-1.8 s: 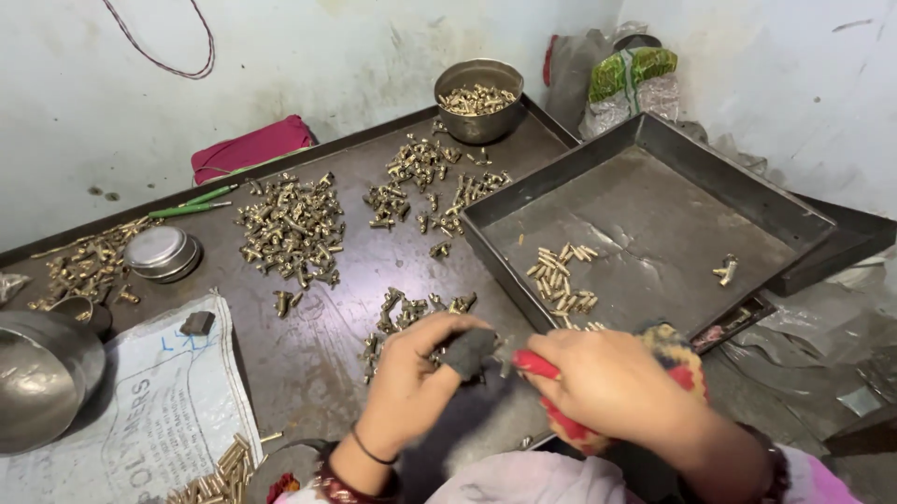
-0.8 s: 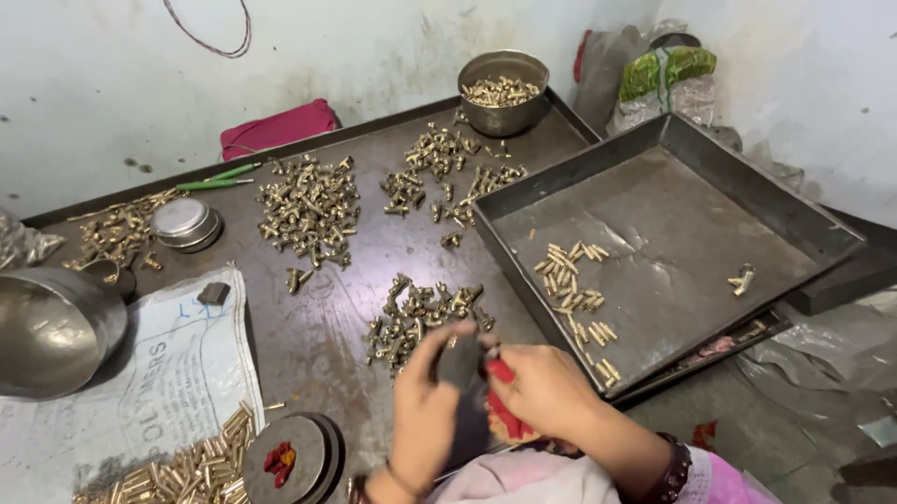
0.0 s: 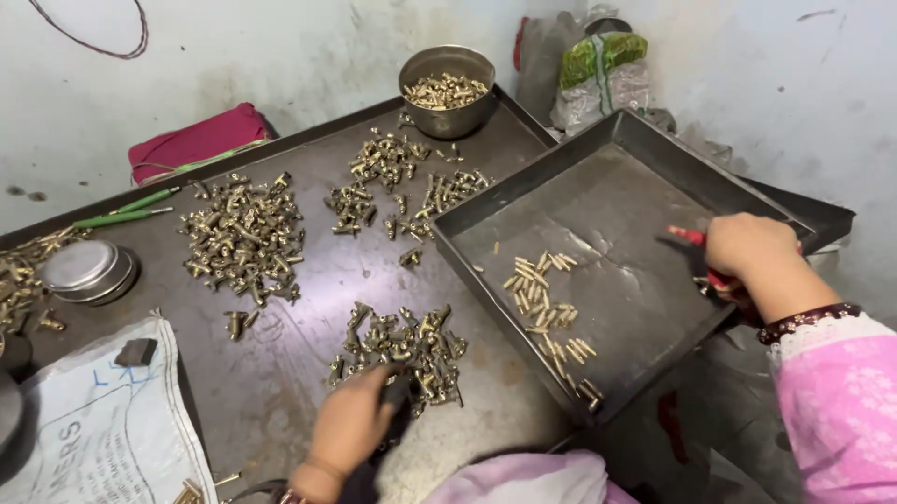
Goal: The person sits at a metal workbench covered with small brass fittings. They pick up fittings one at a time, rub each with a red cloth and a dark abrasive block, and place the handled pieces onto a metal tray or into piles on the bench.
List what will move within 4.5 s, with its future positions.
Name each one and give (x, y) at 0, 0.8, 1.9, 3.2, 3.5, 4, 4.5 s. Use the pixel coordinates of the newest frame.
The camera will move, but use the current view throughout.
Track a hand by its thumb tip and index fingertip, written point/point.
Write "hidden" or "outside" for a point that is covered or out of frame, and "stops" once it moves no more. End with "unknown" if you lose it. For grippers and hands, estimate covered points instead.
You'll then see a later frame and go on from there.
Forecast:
red patterned cloth: (712, 263) (552, 323) outside (614, 434) (632, 490) (776, 465) (759, 337)
dark abrasive block: (397, 392) (486, 338) (451, 368) (370, 390) (369, 365) (463, 291) hidden
brass T-shaped fitting: (704, 286) (501, 299) (478, 485) hidden hidden hidden hidden
left hand: (385, 404)/(392, 367) (496, 344)/(491, 282) (466, 342)/(501, 316) (360, 403)/(353, 362) (363, 375)/(370, 346) (460, 293)/(466, 271) (484, 257)/(482, 260)
right hand: (723, 257)/(722, 248) (530, 292)/(525, 289) outside (616, 397)/(589, 389) outside/(605, 488) (798, 471)/(797, 426) (803, 335)/(798, 292)

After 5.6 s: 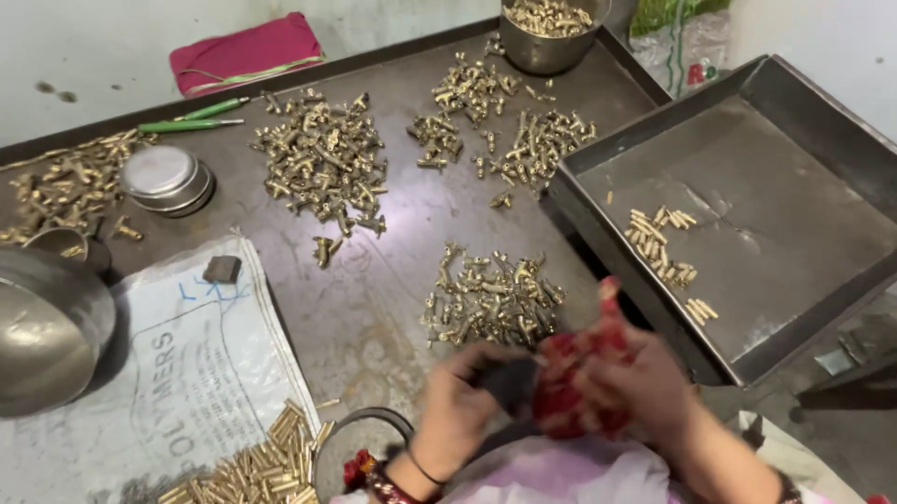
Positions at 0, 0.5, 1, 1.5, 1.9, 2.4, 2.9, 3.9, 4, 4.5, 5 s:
red patterned cloth: (577, 378) (555, 287) (549, 337) (554, 351) (561, 397) (611, 430) (627, 425) (759, 396) (765, 393) (559, 368) (534, 263)
dark abrasive block: (507, 381) (466, 303) (489, 328) (507, 337) (443, 296) (458, 320) (340, 219) hidden hidden (511, 368) (454, 284)
small brass pin: hidden (486, 286) (504, 306) (526, 316) hidden hidden hidden hidden hidden hidden hidden
left hand: (515, 380)/(522, 361) (461, 312)/(477, 283) (481, 341)/(502, 309) (499, 349)/(524, 305) (432, 306)/(446, 279) (447, 339)/(458, 306) (346, 217)/(341, 209) (618, 182)/(611, 175) (645, 187)/(642, 178) (526, 367)/(537, 361) (451, 299)/(466, 264)
right hand: (587, 365)/(562, 350) (532, 301)/(525, 284) (539, 303)/(528, 306) (543, 321)/(535, 322) (553, 360)/(545, 351) (596, 398)/(592, 391) (634, 458)/(612, 434) (775, 411)/(758, 373) (777, 413)/(774, 376) (562, 374)/(555, 343) (536, 269)/(535, 257)

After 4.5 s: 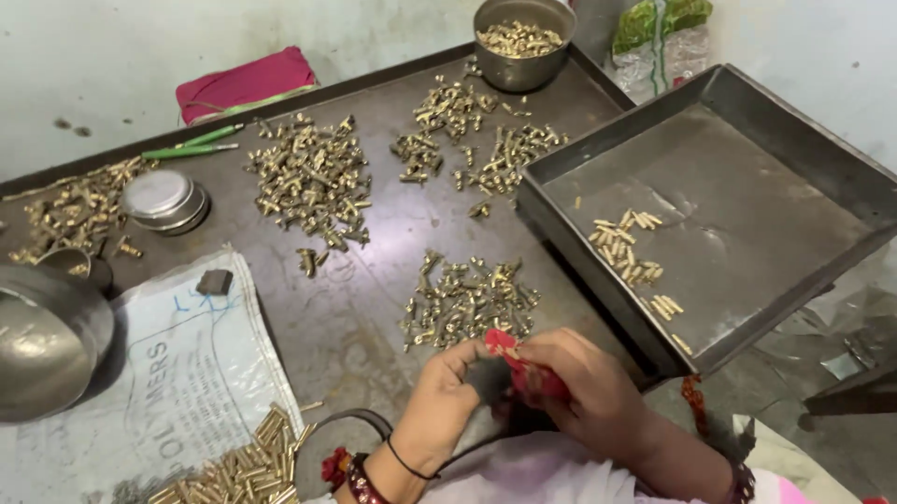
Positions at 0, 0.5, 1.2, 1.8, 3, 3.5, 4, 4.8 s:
red patterned cloth: (530, 375) (518, 277) (527, 330) (654, 265) (538, 325) (442, 267) (561, 347) (537, 361)
dark abrasive block: (488, 378) (438, 299) (485, 317) (353, 243) (490, 313) (436, 302) (398, 274) (491, 349)
small brass pin: hidden hidden hidden hidden (504, 285) (462, 269) (424, 255) hidden
left hand: (502, 376)/(513, 371) (435, 313)/(450, 279) (478, 334)/(485, 295) (353, 252)/(349, 225) (500, 317)/(509, 274) (448, 292)/(455, 289) (401, 277)/(409, 255) (480, 362)/(495, 324)
right hand: (533, 381)/(524, 351) (520, 282)/(519, 271) (518, 291)/(513, 291) (639, 230)/(643, 231) (526, 285)/(513, 285) (461, 285)/(444, 257) (572, 335)/(549, 305) (524, 332)/(522, 333)

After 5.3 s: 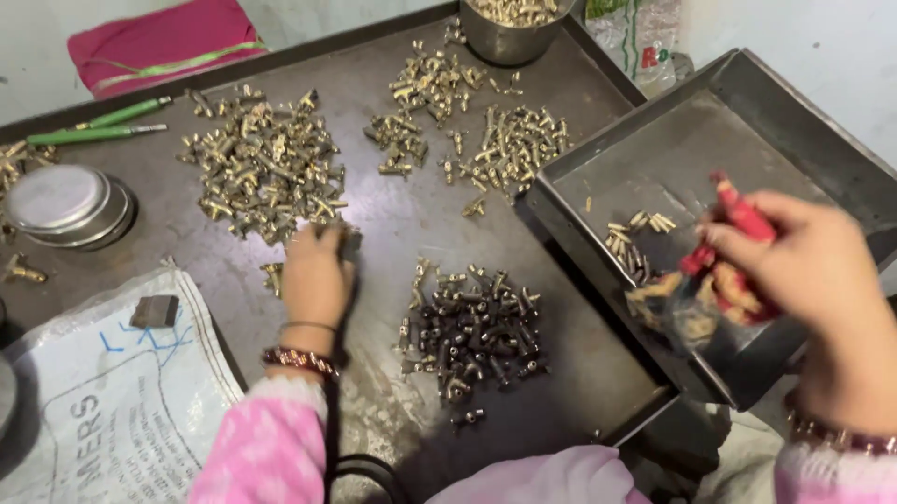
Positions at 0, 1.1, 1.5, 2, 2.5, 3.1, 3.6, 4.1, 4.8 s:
red patterned cloth: (715, 277) (582, 367) (531, 392) (521, 301) (518, 318) (507, 344) (533, 368) (671, 227) (569, 345)
dark abrasive block: (348, 246) (517, 385) (479, 393) (417, 339) (438, 341) (439, 351) (471, 317) (500, 287) (526, 348)
small brass pin: hidden (535, 349) (492, 333) (447, 315) (460, 316) (468, 339) hidden hidden hidden
left hand: (345, 263)/(347, 229) (507, 394)/(531, 343) (492, 384)/(500, 381) (419, 365)/(433, 314) (432, 356)/(448, 314) (435, 366)/(455, 335) (341, 288)/(344, 267) (487, 301)/(499, 270) (513, 365)/(542, 310)
right hand: (708, 235)/(706, 235) (563, 352)/(546, 342) (526, 405)/(518, 376) (514, 288)/(514, 279) (502, 316)/(508, 318) (487, 349)/(490, 333) (517, 358)/(511, 348) (663, 225)/(668, 213) (561, 322)/(550, 313)

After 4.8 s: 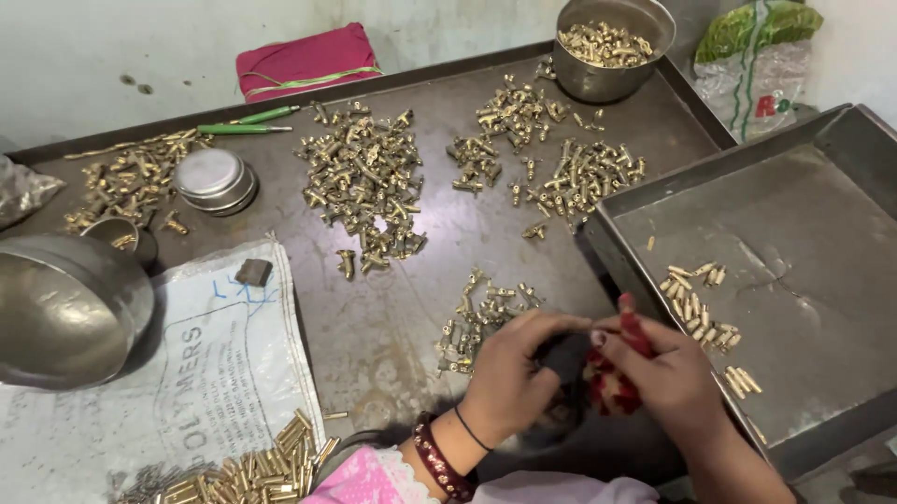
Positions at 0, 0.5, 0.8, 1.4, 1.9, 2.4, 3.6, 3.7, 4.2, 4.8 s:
red patterned cloth: (611, 371) (590, 428) (600, 423) (599, 338) (592, 415) (700, 328) (580, 420) (589, 436) (594, 407) (559, 394)
dark abrasive block: (561, 356) (544, 417) (546, 410) (492, 358) (547, 417) (456, 314) (527, 399) (526, 412) (531, 394) (503, 383)
small brass pin: hidden hidden hidden (518, 344) (553, 380) (462, 296) hidden hidden hidden hidden
left hand: (546, 370)/(583, 323) (554, 422)/(568, 411) (537, 427)/(564, 397) (490, 372)/(510, 338) (531, 429)/(549, 392) (444, 324)/(455, 292) (525, 419)/(554, 390) (517, 431)/(557, 395) (532, 407)/(544, 396) (504, 387)/(518, 366)
right hand: (606, 346)/(597, 335) (588, 429)/(585, 402) (598, 404)/(589, 398) (594, 345)/(599, 334) (573, 388)/(566, 382) (698, 295)/(696, 287) (562, 423)/(567, 400) (581, 432)/(583, 400) (573, 406)/(568, 385) (555, 397)/(555, 381)

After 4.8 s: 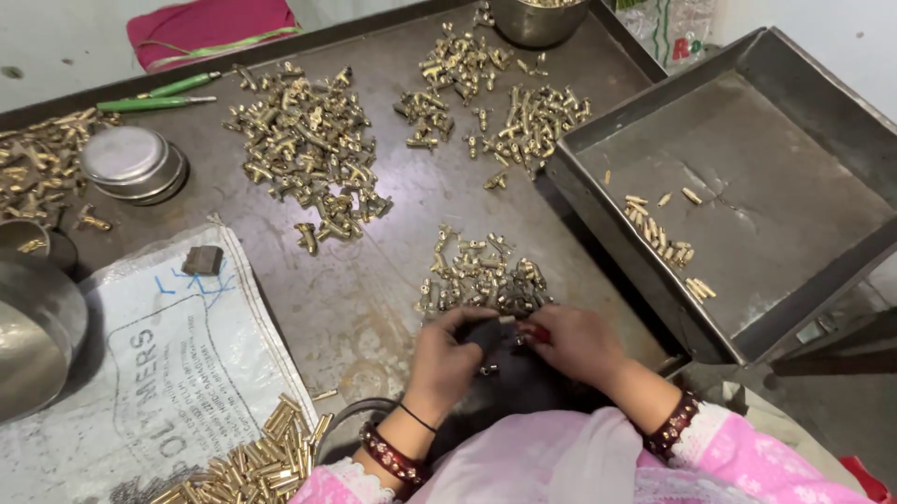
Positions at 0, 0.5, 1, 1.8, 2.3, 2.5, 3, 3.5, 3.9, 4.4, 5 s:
red patterned cloth: (535, 339) (552, 354) (568, 350) (693, 212) (579, 335) (590, 339) (603, 323) (552, 318) (585, 343) (567, 342) (682, 198)
dark abrasive block: (484, 336) (519, 364) (523, 351) (530, 326) (529, 342) (514, 336) (504, 335) (489, 334) (494, 343) (517, 337) (406, 273)
small brass pin: hidden hidden hidden (687, 175) (541, 309) (540, 310) (538, 313) (517, 313) (524, 330) hidden hidden
left hand: (485, 339)/(495, 317) (506, 377)/(526, 323) (310, 205)/(307, 200) (513, 341)/(546, 286) (523, 347)/(543, 305) (521, 341)/(534, 313) (503, 343)/(518, 311) (484, 355)/(502, 309) (490, 359)/(510, 321) (501, 356)/(519, 302) (405, 287)/(406, 252)
right hand: (532, 342)/(530, 327) (533, 333)/(537, 346) (548, 332)/(540, 325) (690, 175)/(687, 173) (575, 308)/(555, 304) (574, 331)/(566, 297) (590, 313)/(579, 302) (542, 318)/(564, 324) (562, 348)/(566, 332) (545, 346)/(548, 324) (672, 201)/(695, 201)

